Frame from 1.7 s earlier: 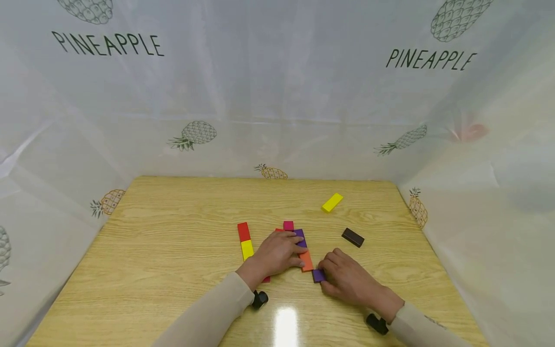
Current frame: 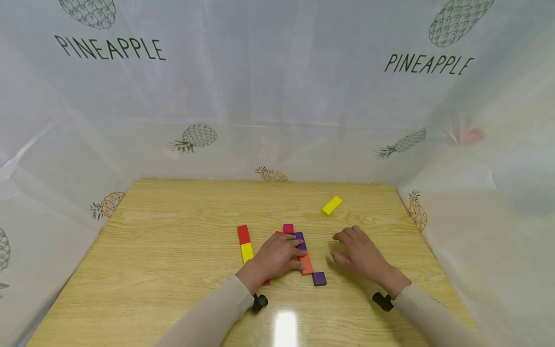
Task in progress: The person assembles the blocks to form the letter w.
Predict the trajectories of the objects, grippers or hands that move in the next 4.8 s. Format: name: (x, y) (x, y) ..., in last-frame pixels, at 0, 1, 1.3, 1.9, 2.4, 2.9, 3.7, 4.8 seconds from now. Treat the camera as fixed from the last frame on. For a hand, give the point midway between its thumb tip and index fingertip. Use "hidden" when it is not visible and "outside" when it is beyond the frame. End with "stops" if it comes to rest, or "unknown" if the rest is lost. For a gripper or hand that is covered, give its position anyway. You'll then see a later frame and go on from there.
long yellow block: (332, 205) (331, 205) (331, 206) (328, 207) (328, 212) (330, 231) (332, 254) (329, 257)
right hand: (336, 250) (337, 212) (337, 212) (335, 213) (335, 218) (336, 237) (338, 260) (335, 264)

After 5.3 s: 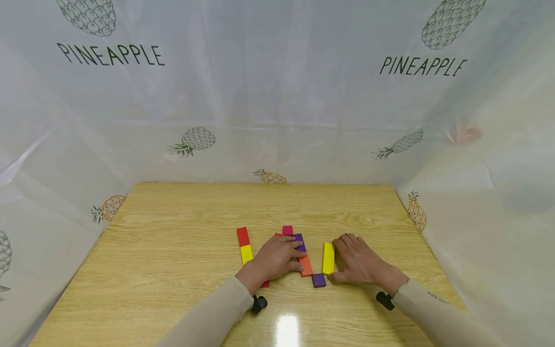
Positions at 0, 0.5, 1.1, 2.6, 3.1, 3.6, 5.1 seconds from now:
right hand: (333, 264) (334, 263) (354, 250) (364, 250) (355, 245) (350, 242) unknown

